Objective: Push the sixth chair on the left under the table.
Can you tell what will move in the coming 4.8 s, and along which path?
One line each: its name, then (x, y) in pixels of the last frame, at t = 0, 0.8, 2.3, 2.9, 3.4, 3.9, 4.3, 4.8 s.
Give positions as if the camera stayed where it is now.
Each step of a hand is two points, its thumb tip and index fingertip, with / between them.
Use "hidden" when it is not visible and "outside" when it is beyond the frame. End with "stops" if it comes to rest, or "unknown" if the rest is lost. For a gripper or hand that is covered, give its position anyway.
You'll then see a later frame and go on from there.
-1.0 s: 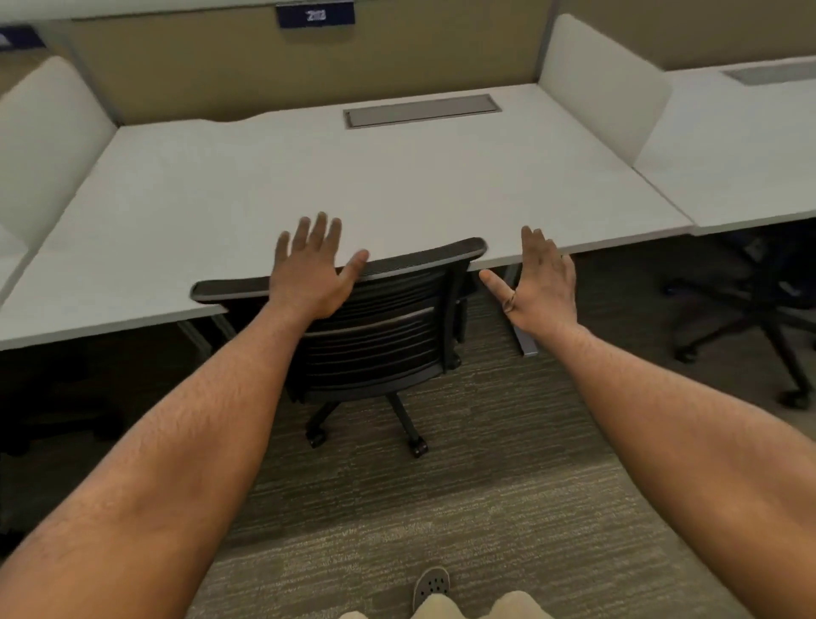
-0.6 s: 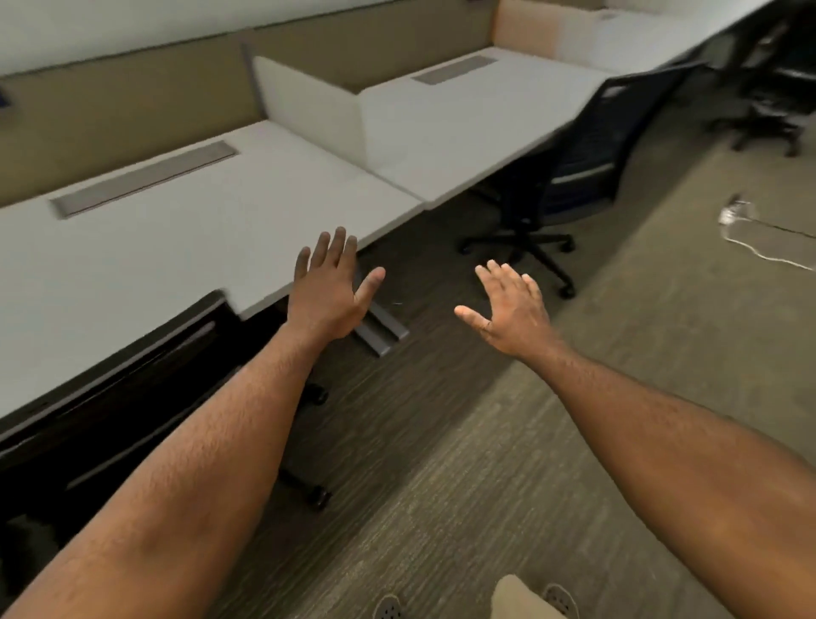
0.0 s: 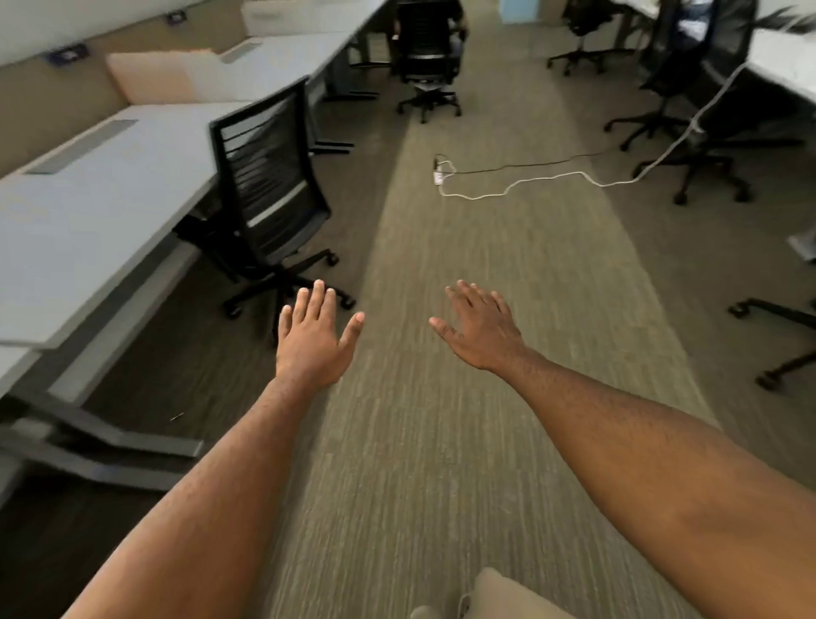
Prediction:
black mesh-back office chair: (264, 211) (264, 211) (277, 197) (286, 206) (307, 212) (309, 224) (283, 236) (245, 239)
left hand: (358, 315)/(326, 290) (444, 195)/(424, 190) (236, 105)/(216, 118) (234, 109)/(243, 129) (279, 104)/(288, 132) (274, 103)/(289, 127) (230, 112)/(202, 130) (184, 112)/(140, 130)
right hand: (435, 318)/(452, 286) (508, 195)/(522, 182) (294, 76)/(292, 73) (285, 77)/(296, 93) (308, 70)/(305, 83) (302, 73)/(291, 82) (279, 87)/(266, 95) (234, 97)/(228, 110)

